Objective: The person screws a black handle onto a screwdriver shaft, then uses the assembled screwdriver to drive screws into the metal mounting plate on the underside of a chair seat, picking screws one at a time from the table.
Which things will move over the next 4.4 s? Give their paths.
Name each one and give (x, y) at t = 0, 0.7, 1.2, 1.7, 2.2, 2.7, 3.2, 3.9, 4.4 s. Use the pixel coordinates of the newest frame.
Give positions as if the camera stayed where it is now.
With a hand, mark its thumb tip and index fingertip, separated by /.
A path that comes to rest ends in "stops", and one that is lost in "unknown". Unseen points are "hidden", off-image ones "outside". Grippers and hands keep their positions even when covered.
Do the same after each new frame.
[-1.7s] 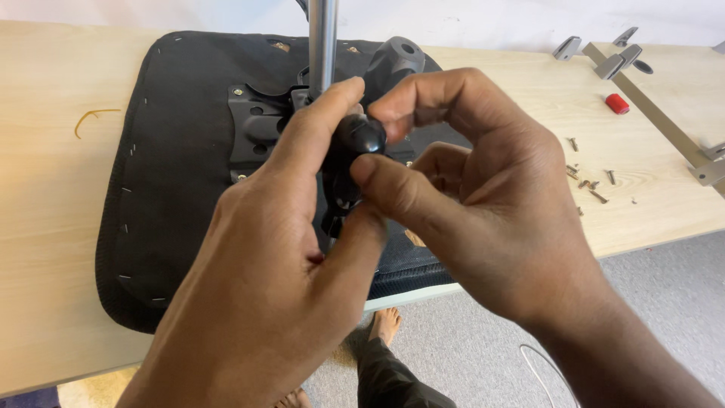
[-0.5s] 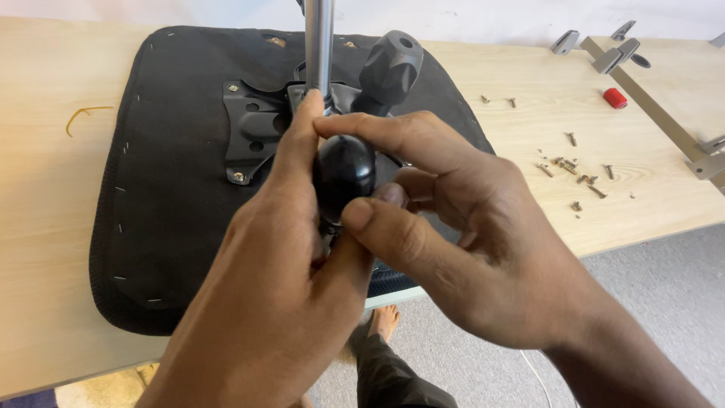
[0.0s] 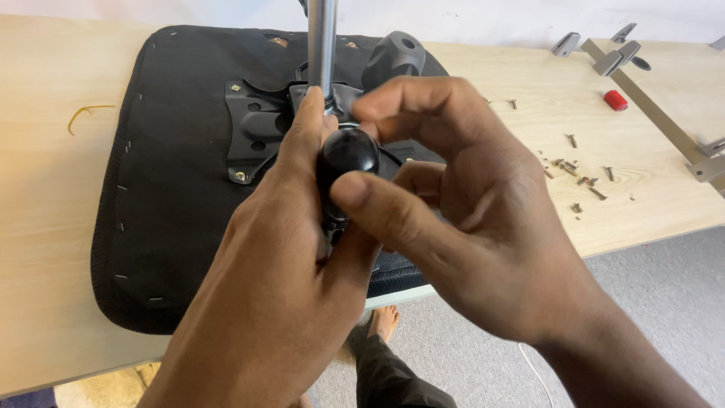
black-handled screwdriver: (342, 181) (345, 181) (354, 197) (371, 195) (348, 192) (365, 183) (376, 169) (381, 179) (368, 148)
left hand: (376, 213)/(308, 101) (378, 214)/(314, 116) (398, 222)/(331, 110) (396, 210)/(313, 112) (395, 215)/(343, 116) (389, 195)/(339, 130) (389, 185)/(335, 101) (406, 211)/(371, 139) (375, 176)/(349, 125)
right hand: (350, 189)/(354, 115) (371, 182)/(345, 129) (371, 169)/(374, 90) (372, 167)/(402, 134) (375, 171)/(342, 137) (384, 150)/(410, 133) (394, 162)/(409, 124) (395, 159)/(430, 99) (410, 139)/(368, 101)

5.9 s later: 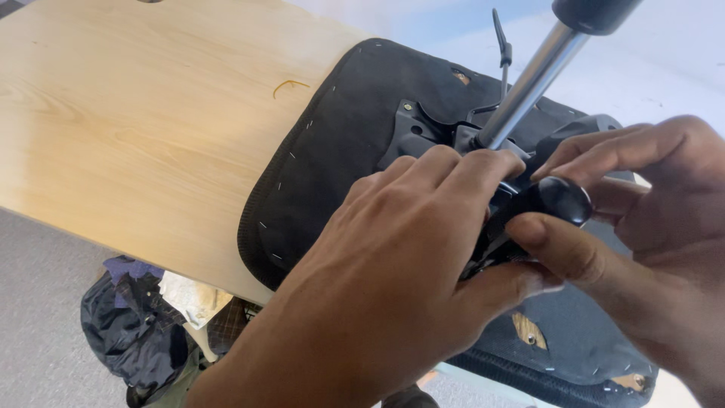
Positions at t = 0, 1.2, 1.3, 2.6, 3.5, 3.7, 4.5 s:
black-handled screwdriver: (512, 221) (513, 199) (507, 199) (466, 212) (468, 225) (479, 228) (479, 233)
left hand: (549, 279)/(509, 159) (528, 267)/(504, 146) (538, 265)/(515, 147) (492, 253)/(494, 149) (510, 261)/(497, 190) (501, 265)/(507, 172) (520, 268)/(520, 178)
right hand: (525, 222)/(562, 170) (546, 216)/(544, 151) (535, 218)/(534, 171) (471, 229)/(521, 182) (497, 228)/(526, 157) (508, 226)/(518, 170) (486, 231)/(535, 202)

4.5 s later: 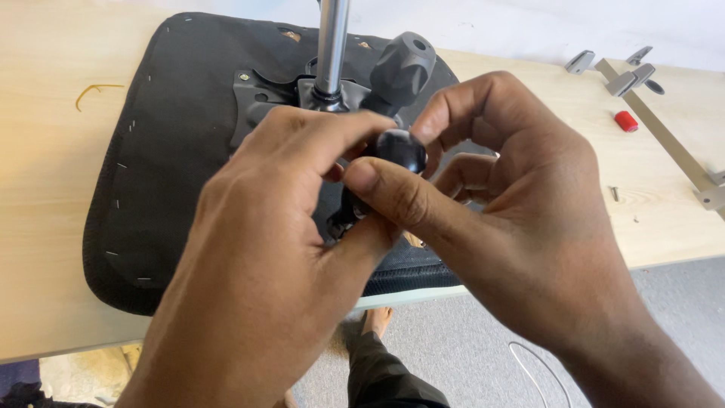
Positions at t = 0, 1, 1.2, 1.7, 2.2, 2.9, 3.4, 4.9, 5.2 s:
black-handled screwdriver: (369, 187) (349, 171) (363, 178) (359, 189) (354, 167) (347, 182) (351, 162) (361, 181) (360, 161)
left hand: (412, 205)/(386, 120) (382, 195)/(360, 101) (405, 221)/(367, 91) (398, 204)/(340, 95) (390, 187)/(367, 118) (382, 199)/(353, 84) (366, 202)/(334, 84) (407, 195)/(356, 85) (390, 178)/(371, 127)
right hand: (375, 183)/(411, 140) (384, 181)/(386, 118) (369, 184)/(402, 134) (371, 170)/(399, 138) (395, 165)/(398, 119) (377, 166)/(408, 123) (378, 173)/(363, 120) (383, 149)/(412, 119) (407, 156)/(404, 112)

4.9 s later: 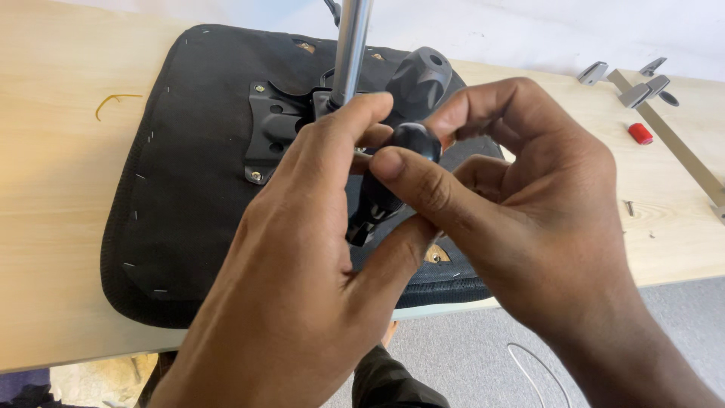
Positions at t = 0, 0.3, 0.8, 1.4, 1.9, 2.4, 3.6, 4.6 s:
black-handled screwdriver: (382, 195) (381, 175) (369, 184) (371, 192) (391, 196) (376, 183) (384, 172) (389, 198)
left hand: (429, 210)/(379, 101) (412, 193)/(393, 143) (413, 200)/(379, 97) (410, 211)/(357, 95) (430, 216)/(393, 158) (415, 203)/(380, 117) (402, 207)/(384, 94) (435, 215)/(404, 121)
right hand: (404, 164)/(432, 134) (428, 171)/(424, 127) (397, 182)/(422, 139) (398, 182)/(417, 133) (414, 160)/(442, 142) (413, 177)/(412, 137) (427, 180)/(410, 116) (406, 180)/(444, 131)

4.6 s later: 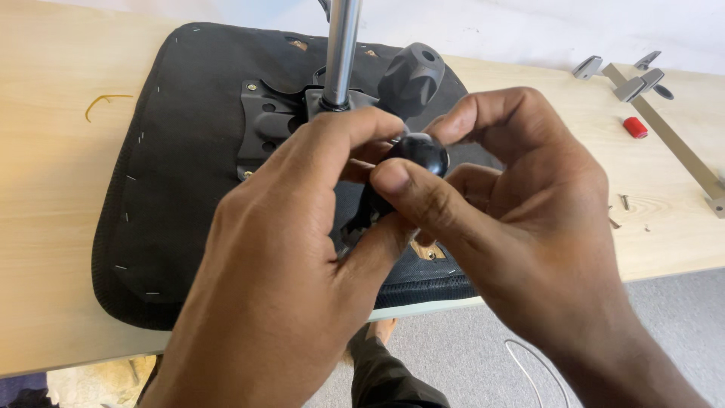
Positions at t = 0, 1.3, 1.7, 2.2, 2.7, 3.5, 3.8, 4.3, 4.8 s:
black-handled screwdriver: (379, 195) (365, 178) (363, 186) (371, 193) (367, 177) (376, 186) (356, 185) (361, 184) (367, 199)
left hand: (425, 212)/(392, 117) (393, 208)/(370, 115) (416, 228)/(377, 95) (411, 228)/(345, 83) (392, 208)/(374, 120) (401, 211)/(397, 151) (379, 218)/(360, 120) (390, 209)/(340, 145) (395, 262)/(342, 146)
right hand: (397, 177)/(434, 127) (419, 182)/(408, 121) (390, 201)/(413, 135) (384, 199)/(409, 151) (404, 198)/(391, 133) (407, 183)/(414, 131) (391, 199)/(382, 114) (379, 194)/(413, 133) (369, 209)/(410, 155)

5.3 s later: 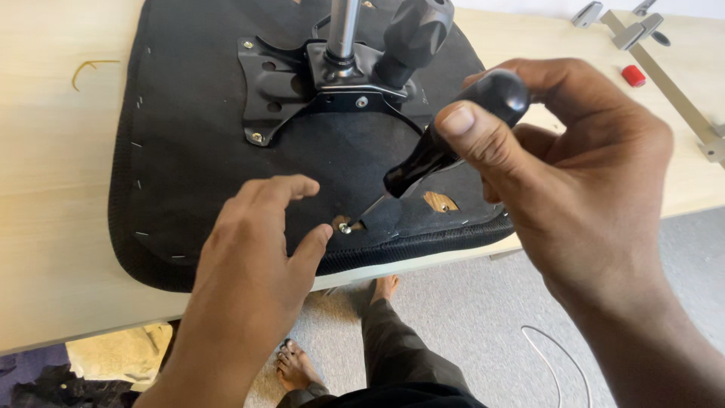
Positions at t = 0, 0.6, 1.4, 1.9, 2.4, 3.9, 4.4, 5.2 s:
black-handled screwdriver: (436, 147) (545, 170) (632, 200) (632, 221) (560, 188) (534, 256) (520, 265) (537, 263)
brass screw: hidden hidden (546, 178) (546, 178) (546, 178) (491, 193) (477, 195) (479, 204)
left hand: (325, 229)/(305, 186) (349, 225)/(329, 222) (297, 225)/(285, 231) (349, 192)/(338, 198) (415, 184)/(402, 190) (483, 203)/(461, 189) (462, 199)/(453, 183) (459, 220)/(446, 197)
right hand: (456, 118)/(474, 104) (600, 129)/(598, 133) (703, 154)/(664, 154) (675, 175)/(645, 163) (537, 193)/(532, 183) (485, 195)/(469, 195) (467, 196)/(454, 198) (463, 208)/(458, 217)

